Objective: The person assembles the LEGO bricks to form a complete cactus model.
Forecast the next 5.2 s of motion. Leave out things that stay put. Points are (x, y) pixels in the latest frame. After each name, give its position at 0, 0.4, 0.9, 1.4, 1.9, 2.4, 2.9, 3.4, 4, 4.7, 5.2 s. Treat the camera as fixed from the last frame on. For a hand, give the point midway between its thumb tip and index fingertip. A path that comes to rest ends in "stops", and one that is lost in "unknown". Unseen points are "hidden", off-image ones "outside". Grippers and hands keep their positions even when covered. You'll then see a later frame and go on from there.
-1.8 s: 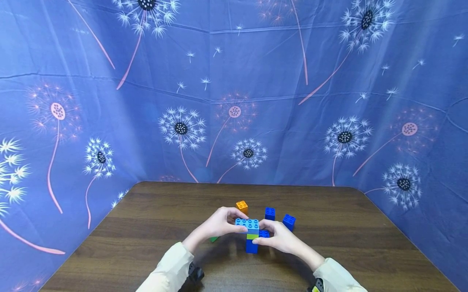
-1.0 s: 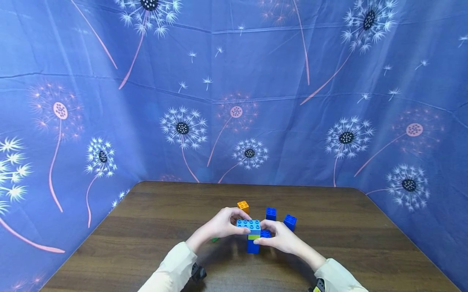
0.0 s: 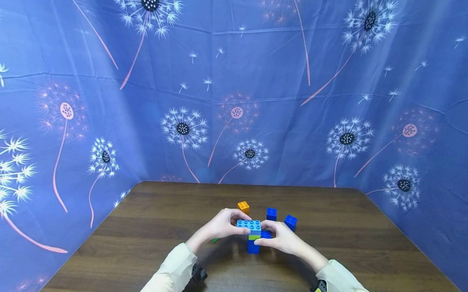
green square brick: (216, 240) (216, 240) (216, 240) (216, 240) (216, 240) (216, 240) (216, 240) (216, 240) (216, 232) stops
left hand: (254, 229) (252, 229) (252, 229) (252, 229) (252, 228) (247, 226) (238, 220) (229, 221) (224, 228) (220, 230) (220, 232)

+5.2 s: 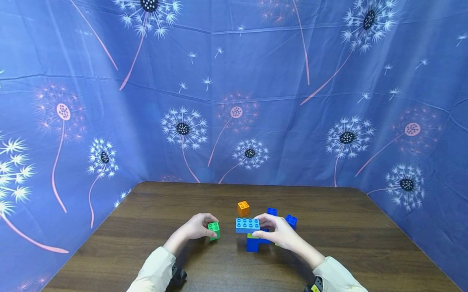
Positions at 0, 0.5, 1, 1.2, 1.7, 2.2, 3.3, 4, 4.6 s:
green square brick: (214, 230) (216, 227) (220, 221) (222, 221) (223, 217) (226, 214) (234, 214) stops
left hand: (220, 232) (221, 228) (225, 223) (226, 220) (227, 217) (230, 213) (237, 213) (240, 215) (241, 215)

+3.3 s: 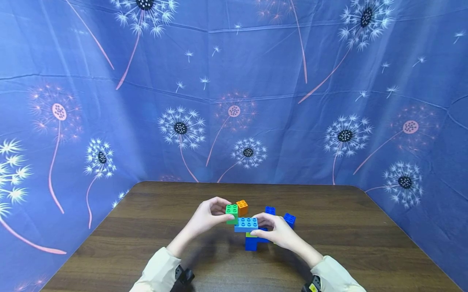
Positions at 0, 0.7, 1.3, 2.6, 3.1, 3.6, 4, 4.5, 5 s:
left hand: (235, 213) (238, 214) (239, 215) (239, 216) (243, 218) (248, 218) (250, 222) stops

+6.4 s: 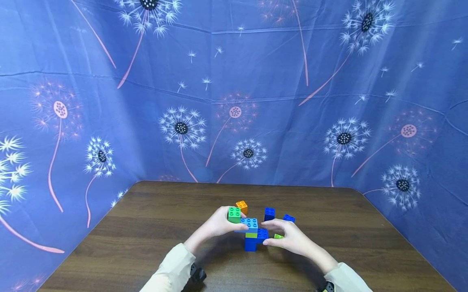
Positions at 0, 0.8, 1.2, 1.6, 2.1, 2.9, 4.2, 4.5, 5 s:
flat lime green brick: (279, 237) (279, 237) (279, 240) (280, 241) (281, 242) (278, 236) (271, 230) stops
right hand: (267, 234) (277, 238) (279, 241) (282, 245) (283, 248) (281, 241) (273, 233) stops

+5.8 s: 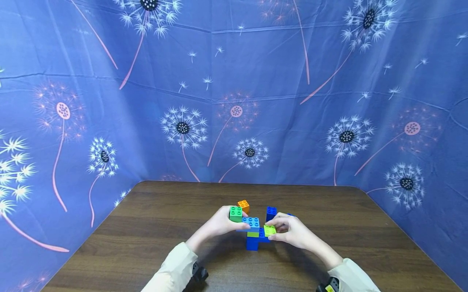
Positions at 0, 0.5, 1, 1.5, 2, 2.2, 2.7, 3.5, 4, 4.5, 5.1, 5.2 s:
right hand: (272, 234) (272, 235) (271, 235) (270, 236) (272, 235) (274, 234) (280, 227) (287, 214) (291, 214) (292, 217) (291, 220) (292, 221)

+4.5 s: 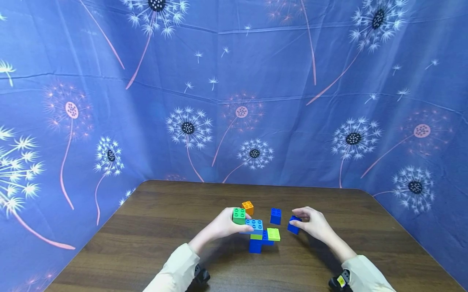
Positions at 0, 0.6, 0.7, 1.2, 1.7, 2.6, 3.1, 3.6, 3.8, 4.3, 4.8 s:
dark blue square brick: (294, 225) (294, 224) (294, 224) (294, 226) (294, 227) (294, 226) (292, 225) (290, 224) (289, 223) (286, 223) (281, 226)
right hand: (297, 218) (296, 222) (297, 223) (296, 223) (296, 226) (296, 224) (294, 222) (291, 221) (290, 220) (286, 221) (283, 224)

